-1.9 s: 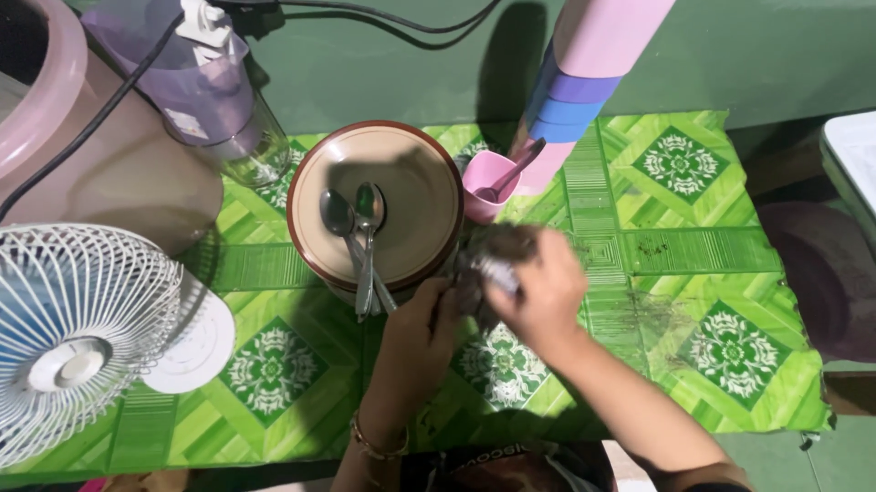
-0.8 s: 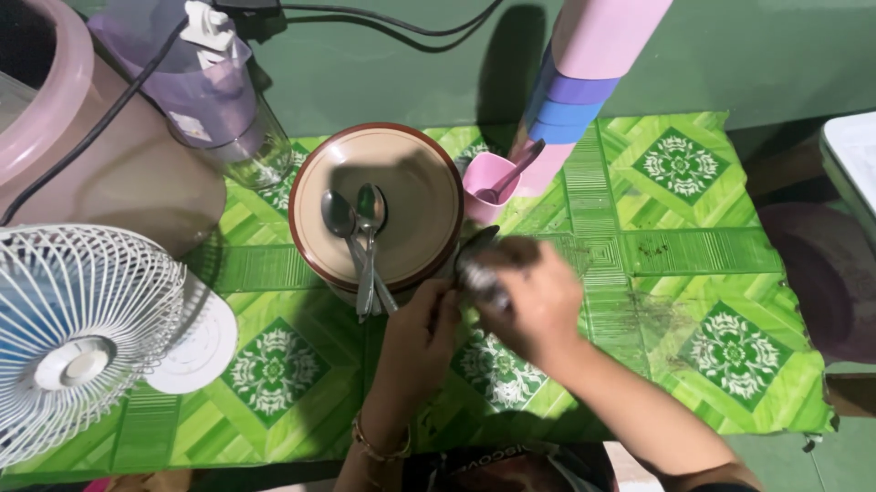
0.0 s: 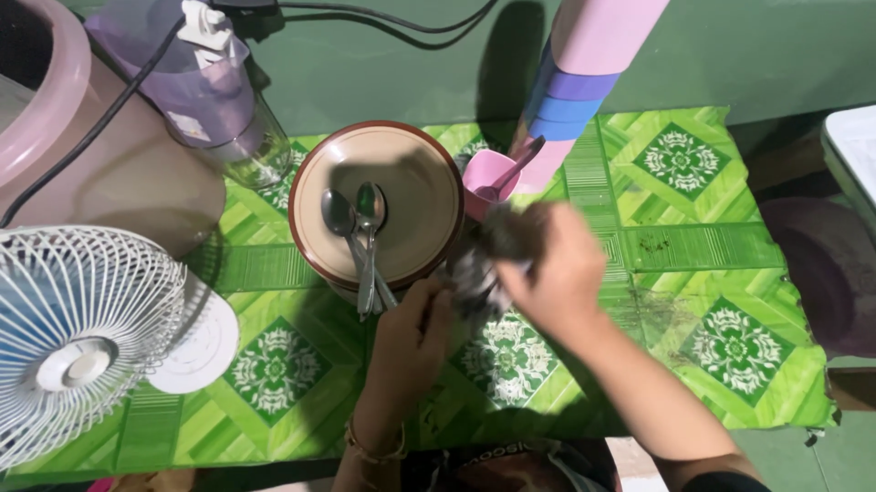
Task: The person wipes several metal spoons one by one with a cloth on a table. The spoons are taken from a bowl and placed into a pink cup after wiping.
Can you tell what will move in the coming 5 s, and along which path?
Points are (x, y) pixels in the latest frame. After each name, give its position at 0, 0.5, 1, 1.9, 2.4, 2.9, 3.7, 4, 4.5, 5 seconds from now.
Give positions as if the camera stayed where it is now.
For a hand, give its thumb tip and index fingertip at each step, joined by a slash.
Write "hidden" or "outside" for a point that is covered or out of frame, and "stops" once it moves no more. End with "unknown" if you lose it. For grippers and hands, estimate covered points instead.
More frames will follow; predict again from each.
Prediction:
gray checkered cloth: (490, 260) (486, 256) (495, 268) (496, 240) (482, 272) (502, 242) (518, 228) (518, 232) (513, 229) (484, 215)
metal spoon: hidden hidden hidden (466, 301) (467, 299) (468, 297) (476, 292) (474, 293) (439, 273) (524, 280)
left hand: (447, 305)/(456, 292) (457, 316)/(455, 292) (462, 320)/(459, 294) (467, 319)/(466, 298) (468, 321)/(460, 315) (469, 318)/(466, 296) (470, 319)/(467, 304) (470, 315)/(467, 302) (442, 300)/(441, 286) (539, 304)/(536, 297)
right hand: (501, 227)/(523, 217) (469, 272)/(486, 243) (469, 268)/(483, 254) (478, 233)/(492, 206) (461, 273)/(476, 263) (485, 235)/(502, 207) (511, 221)/(525, 195) (515, 221)/(531, 201) (495, 204)/(519, 179) (467, 212)/(486, 191)

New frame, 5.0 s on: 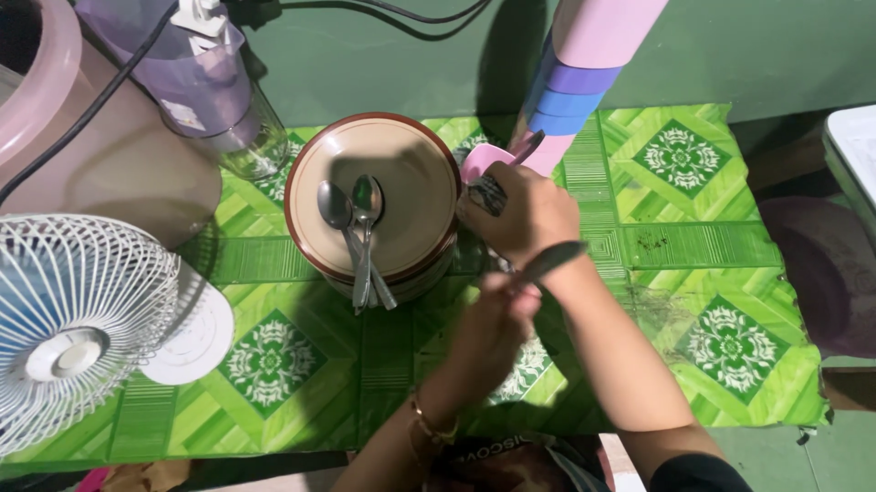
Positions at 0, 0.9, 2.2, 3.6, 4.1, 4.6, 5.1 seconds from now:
gray checkered cloth: (485, 209) (462, 252) (460, 256) (458, 270) (462, 264) (463, 262) (509, 260)
metal spoon: (524, 275) hidden hidden (440, 266) (439, 260) (440, 263) (437, 253)
left hand: (539, 299)/(536, 292) (451, 277)/(471, 263) (456, 288)/(455, 273) (436, 289)/(451, 261) (432, 286)/(440, 248) (436, 289)/(443, 254) (426, 286)/(427, 249)
right hand: (468, 206)/(487, 185) (446, 266)/(463, 262) (439, 261)/(450, 240) (444, 282)/(447, 256) (463, 260)/(471, 240) (460, 262)/(471, 235) (509, 248)/(524, 212)

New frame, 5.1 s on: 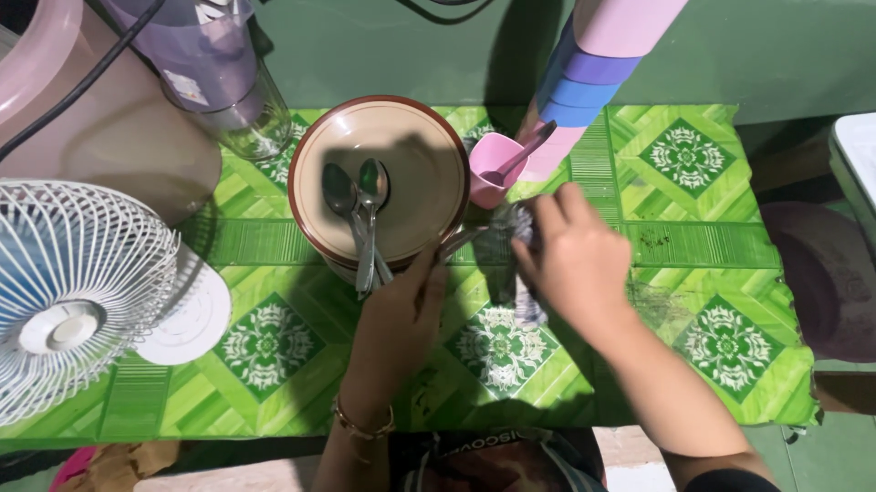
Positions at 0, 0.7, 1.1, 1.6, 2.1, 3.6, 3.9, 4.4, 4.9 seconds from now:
gray checkered cloth: (521, 254) (495, 259) (495, 248) (500, 249) (473, 250) (453, 224) (468, 215) (474, 232) (483, 244)
left hand: (441, 276)/(442, 239) (476, 285)/(471, 267) (479, 285)/(471, 278) (481, 283)/(472, 266) (476, 285)/(460, 275) (443, 272)/(474, 261) (451, 270)/(477, 274) (448, 269)/(469, 262) (453, 272)/(475, 267)
right hand: (522, 242)/(540, 207) (482, 244)/(508, 224) (474, 243)/(501, 231) (489, 222)/(507, 208) (456, 276)/(478, 243) (455, 267)/(445, 241) (461, 264)/(446, 240) (469, 271)/(467, 245) (463, 243)/(476, 229)

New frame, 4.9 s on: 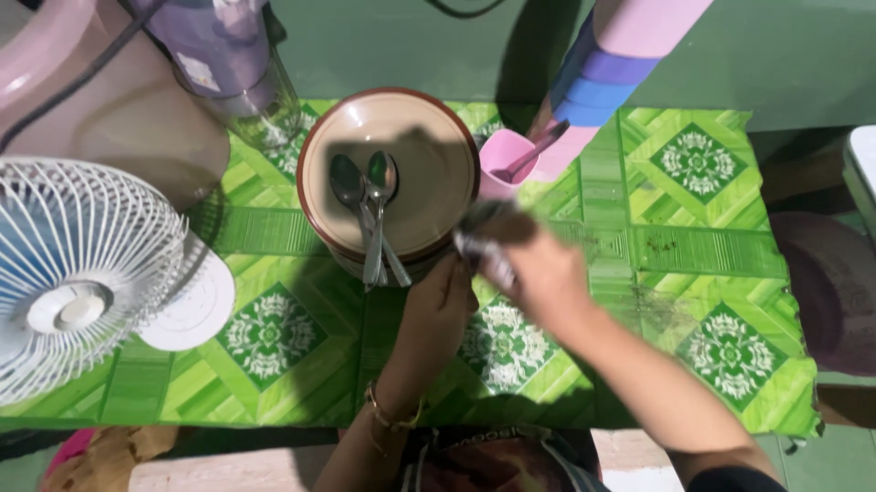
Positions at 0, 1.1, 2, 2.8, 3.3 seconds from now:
gray checkered cloth: (487, 242) (484, 250) (497, 255) (481, 257) (487, 260)
left hand: (457, 269)/(478, 265) (478, 293)/(481, 288) (489, 284)/(479, 280) (472, 286)/(471, 299) (479, 300)/(481, 283)
right hand: (468, 240)/(481, 226) (459, 294)/(459, 263) (498, 236)/(505, 222) (462, 265)/(478, 213) (483, 245)/(505, 240)

